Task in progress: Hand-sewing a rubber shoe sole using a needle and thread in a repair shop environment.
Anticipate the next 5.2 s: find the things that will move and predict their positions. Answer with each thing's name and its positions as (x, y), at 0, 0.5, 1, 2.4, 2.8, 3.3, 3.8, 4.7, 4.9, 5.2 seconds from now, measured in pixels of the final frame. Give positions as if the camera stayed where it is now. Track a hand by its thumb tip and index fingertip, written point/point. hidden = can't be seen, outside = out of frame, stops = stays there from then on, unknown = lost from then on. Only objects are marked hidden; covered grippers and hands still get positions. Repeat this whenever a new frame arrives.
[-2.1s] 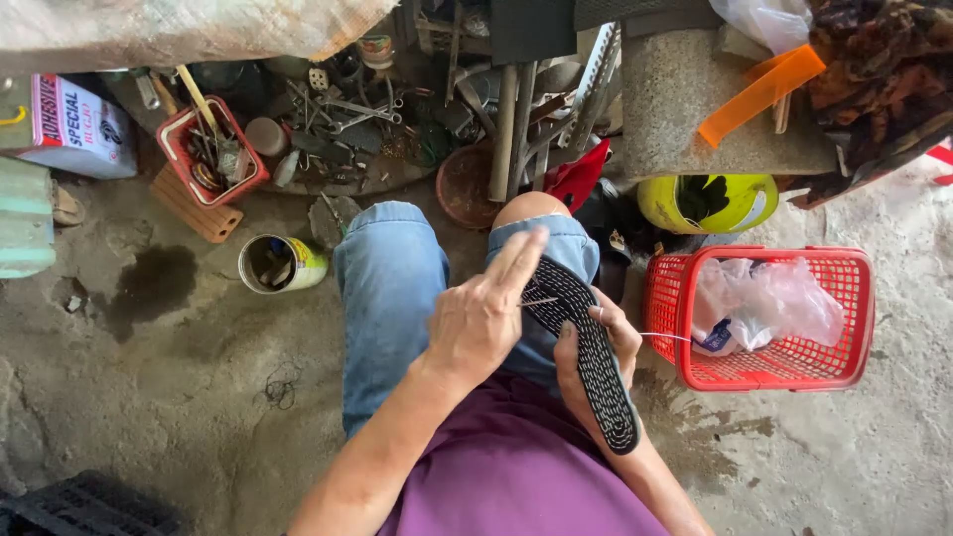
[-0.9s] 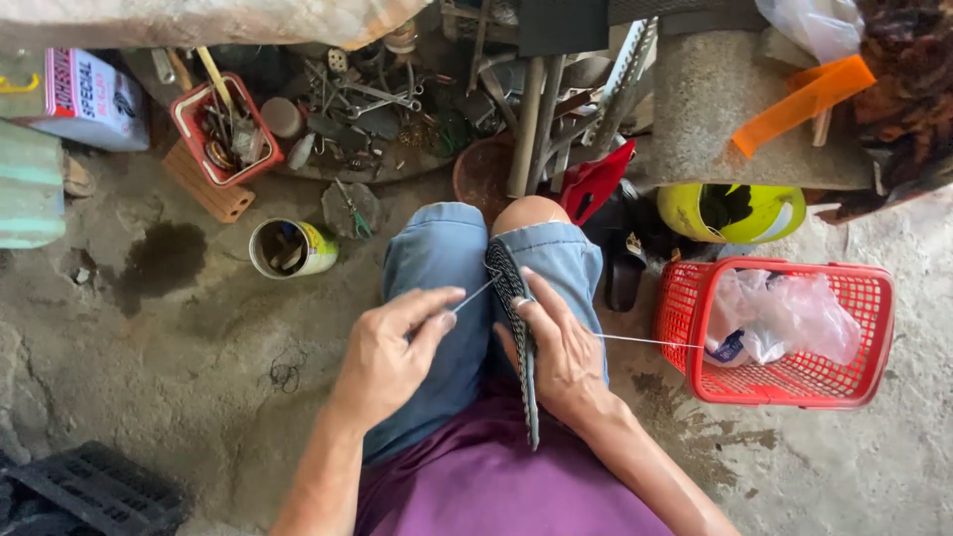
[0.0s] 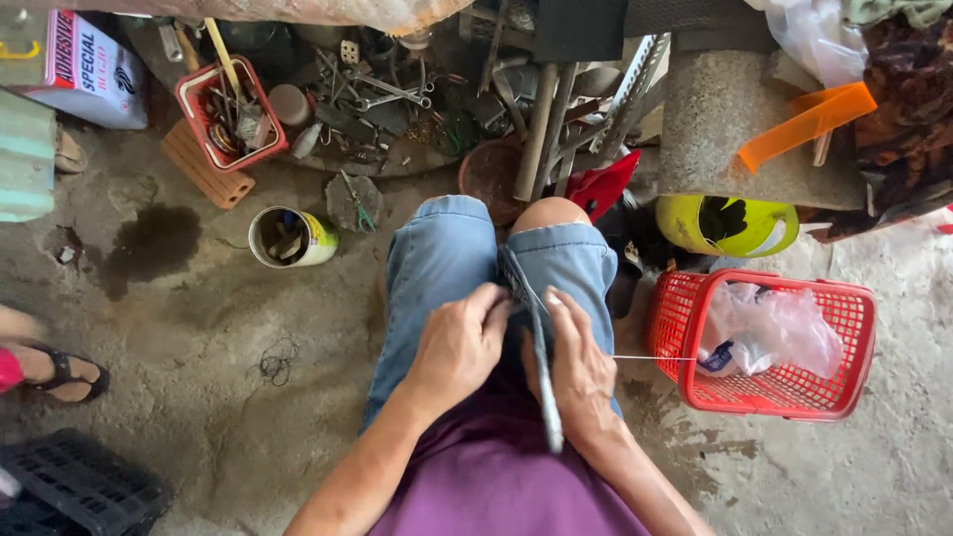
black stitched shoe sole: (536, 339) (499, 329) (521, 340) (635, 311) (639, 312) (634, 325) (589, 350) (511, 369) stops
sewing awl needle: (509, 307) (496, 291) (508, 299) (551, 295) (559, 297) (561, 297) (558, 296) (506, 301) (508, 299) (514, 298)
white thread: (633, 357) (556, 297) (616, 332) (537, 280) (537, 280) (537, 280) (537, 280) (637, 262) (550, 329) (540, 297)
left hand: (509, 306)/(508, 308) (494, 292)/(499, 292) (496, 304)/(504, 292) (521, 339)/(539, 299) (529, 334)/(551, 308) (527, 330)/(553, 304) (521, 313)/(560, 296) (484, 307)/(493, 316) (487, 306)/(499, 309) (495, 304)/(507, 308)
right hand: (528, 333)/(553, 297) (581, 318)/(619, 353) (664, 260)/(668, 300) (605, 312)/(614, 302) (604, 309)/(613, 299) (595, 323)/(609, 318) (575, 334)/(585, 310) (539, 310)/(541, 304) (561, 348)/(554, 346) (543, 308)/(540, 299)

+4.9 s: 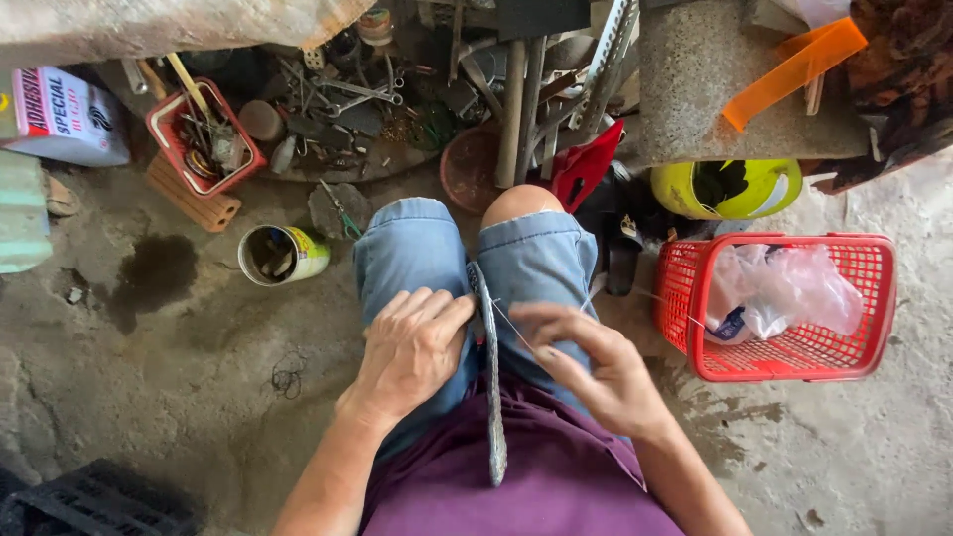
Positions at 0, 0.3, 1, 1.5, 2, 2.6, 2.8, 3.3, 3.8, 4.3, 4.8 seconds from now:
black stitched shoe sole: (493, 369) (496, 371) (502, 355) (506, 356) (507, 358) (493, 347) (514, 351) (547, 365) (504, 353) stops
sewing awl needle: (479, 302) (485, 301) (482, 291) (432, 308) (480, 317) (482, 367) (492, 355) (523, 335) (397, 350) (489, 331) (495, 328)
white thread: (518, 333) (512, 297) (631, 299) (598, 271) (601, 307) (597, 311) (604, 311) (622, 320) (532, 326) (597, 317) (602, 324)
left hand: (458, 313)/(472, 314) (465, 310)/(480, 312) (485, 300)/(465, 310) (481, 320)/(422, 316) (477, 308)/(470, 289) (473, 337)/(458, 358) (484, 324)/(462, 352) (497, 307)/(496, 318) (405, 354)/(410, 358) (482, 318)/(473, 305) (472, 318)/(478, 322)
right hand: (531, 353)/(524, 351) (516, 308)/(511, 299) (523, 300)/(489, 267) (535, 339)/(517, 270) (509, 371)/(531, 291) (499, 375)/(495, 300) (525, 358)/(517, 293) (558, 373)/(559, 309) (560, 357)/(555, 346) (656, 334)/(636, 350) (639, 318)/(628, 330)

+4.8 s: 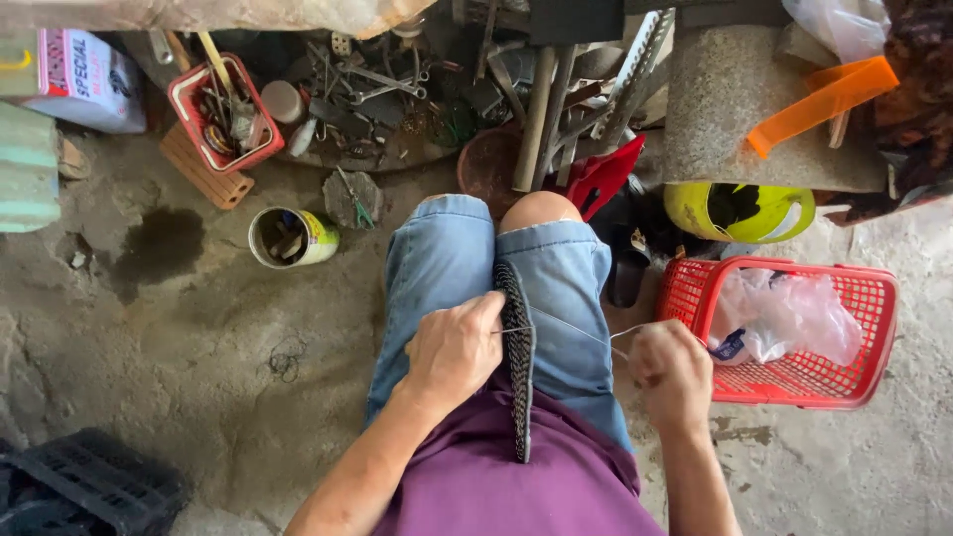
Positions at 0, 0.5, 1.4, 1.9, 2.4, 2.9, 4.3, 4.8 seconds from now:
black stitched shoe sole: (520, 354) (515, 364) (620, 319) (624, 321) (624, 321) (555, 334) (507, 363) (506, 372)
sewing awl needle: (509, 331) (513, 307) (544, 311) (563, 313) (561, 312) (515, 291) (500, 314) (501, 324)
white thread: (616, 337) (621, 365) (525, 272) (525, 272) (525, 272) (525, 272) (608, 344) (616, 327)
left hand: (487, 319)/(493, 324) (510, 312)/(517, 298) (469, 341)/(478, 299) (525, 351)/(549, 318) (523, 349)/(548, 317) (480, 319)/(510, 289) (475, 326)/(490, 329) (475, 334)/(493, 334)
right hand: (654, 333)/(641, 344) (525, 385)/(545, 324) (618, 330)/(612, 330) (618, 330)/(614, 334) (616, 328)/(611, 338) (545, 337)/(551, 301) (559, 387)/(542, 384) (530, 350)/(529, 314)

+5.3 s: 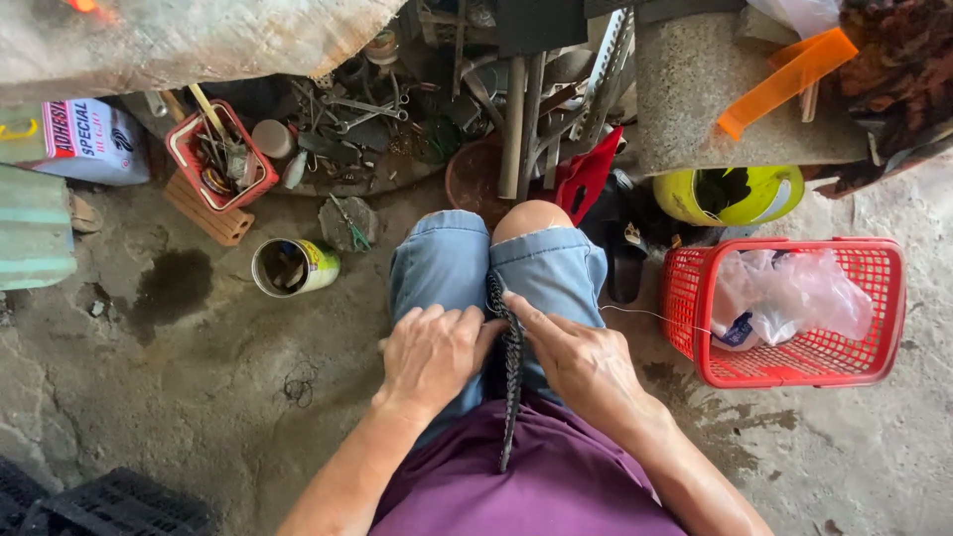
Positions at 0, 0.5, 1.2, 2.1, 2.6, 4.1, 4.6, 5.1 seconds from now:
black stitched shoe sole: (512, 365) (512, 355) (507, 357) (536, 368) (549, 381) (509, 360) (516, 359) (517, 359)
sewing awl needle: (493, 320) (420, 333) (502, 335) (494, 345) (521, 347) (493, 352) (513, 339) (506, 333)
white thread: (614, 308) (541, 329) (610, 319) (616, 342) (626, 341) (625, 329) (590, 302) (612, 322)
left hand: (503, 327)/(470, 335) (457, 349)/(399, 355) (489, 323)/(482, 332) (473, 317)/(475, 310) (504, 320)/(510, 311) (490, 344)/(485, 305) (487, 336)/(502, 332) (489, 339)/(495, 328)
right hand: (532, 333)/(508, 299) (559, 348)/(534, 331) (503, 381)/(524, 306) (551, 348)/(548, 313) (561, 350)/(541, 356) (524, 329)/(527, 322) (596, 327)/(591, 340) (532, 394)/(533, 346)

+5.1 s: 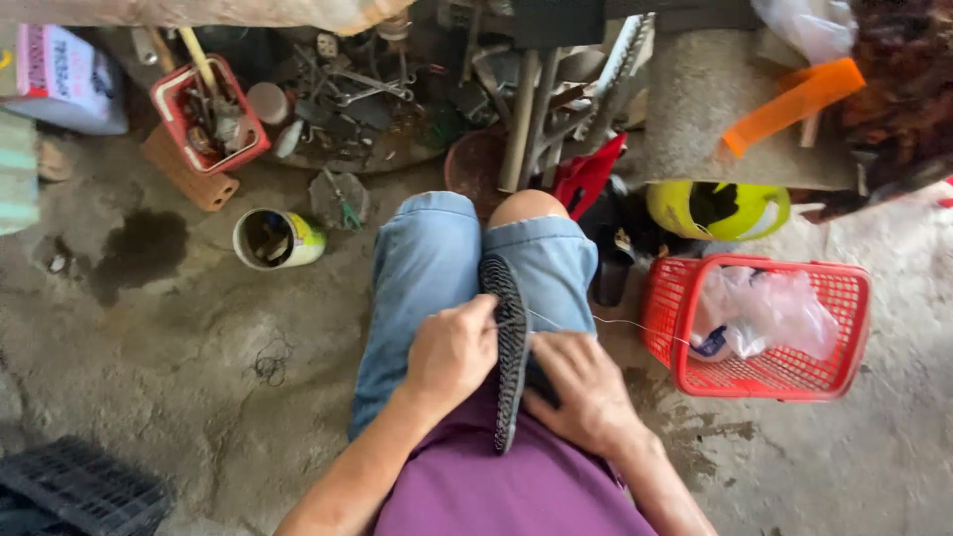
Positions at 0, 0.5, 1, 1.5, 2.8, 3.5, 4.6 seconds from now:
black stitched shoe sole: (512, 350) (593, 308) (593, 293) (594, 297) (531, 312) (492, 317) (450, 318)
sewing awl needle: (503, 323) (525, 325) (495, 292) (537, 294) (507, 271) hidden (395, 299)
white thread: (610, 320) (699, 365) (699, 365) (699, 365) (699, 365) (634, 282) (626, 316)
left hand: (486, 327)/(493, 317) (515, 323)/(517, 317) (480, 344)/(482, 293) (503, 331)/(533, 303) (463, 280)/(514, 265) (463, 291)/(473, 283) (432, 313)/(374, 328)
right hand: (523, 386)/(530, 338) (593, 317)/(576, 341) (598, 302)/(587, 309) (602, 304)/(584, 306) (516, 334)/(518, 287) (528, 327)/(527, 330) (526, 323)/(528, 280)

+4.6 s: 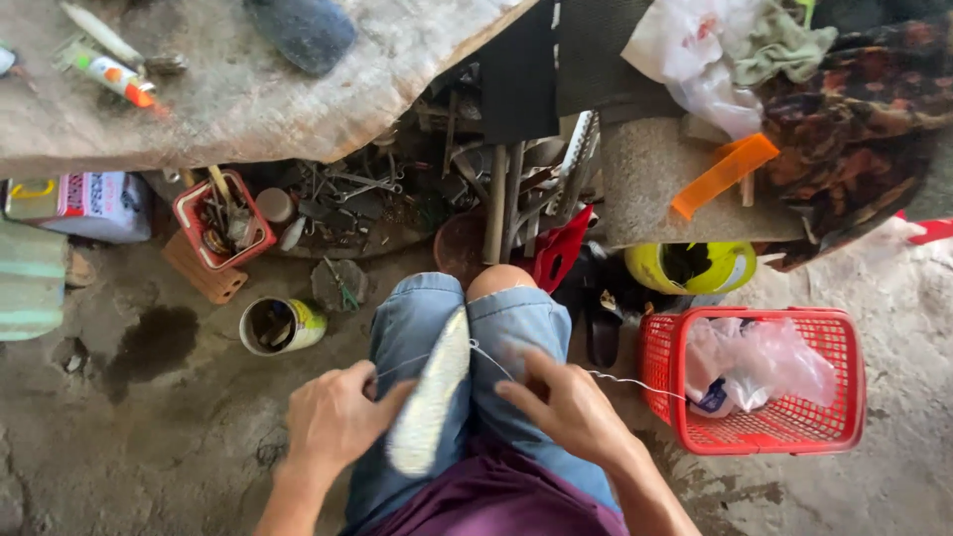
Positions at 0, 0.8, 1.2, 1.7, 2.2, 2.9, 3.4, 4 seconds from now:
black stitched shoe sole: (433, 390) (528, 360) (522, 367) (510, 386) (534, 364) (509, 380) (511, 382) (525, 376)
sewing awl needle: (381, 375) (447, 373) (500, 382) (493, 418) (488, 358) (483, 380) (495, 394) (509, 388)
white thread: (596, 375) (618, 396) (613, 400) (606, 410) (614, 395) (579, 386) (617, 413) (633, 419)
left hand: (415, 386)/(362, 405) (455, 382)/(431, 378) (471, 362)/(473, 374) (488, 401)/(470, 407) (469, 344)/(472, 335) (484, 382)/(484, 374) (479, 392)/(488, 386) (492, 385)/(496, 378)
right hand: (502, 389)/(502, 348) (545, 380)/(529, 357) (534, 392)/(526, 366) (520, 403)/(509, 373) (547, 394)/(546, 373) (579, 408)/(595, 356) (578, 483)/(563, 418) (531, 403)/(549, 367)

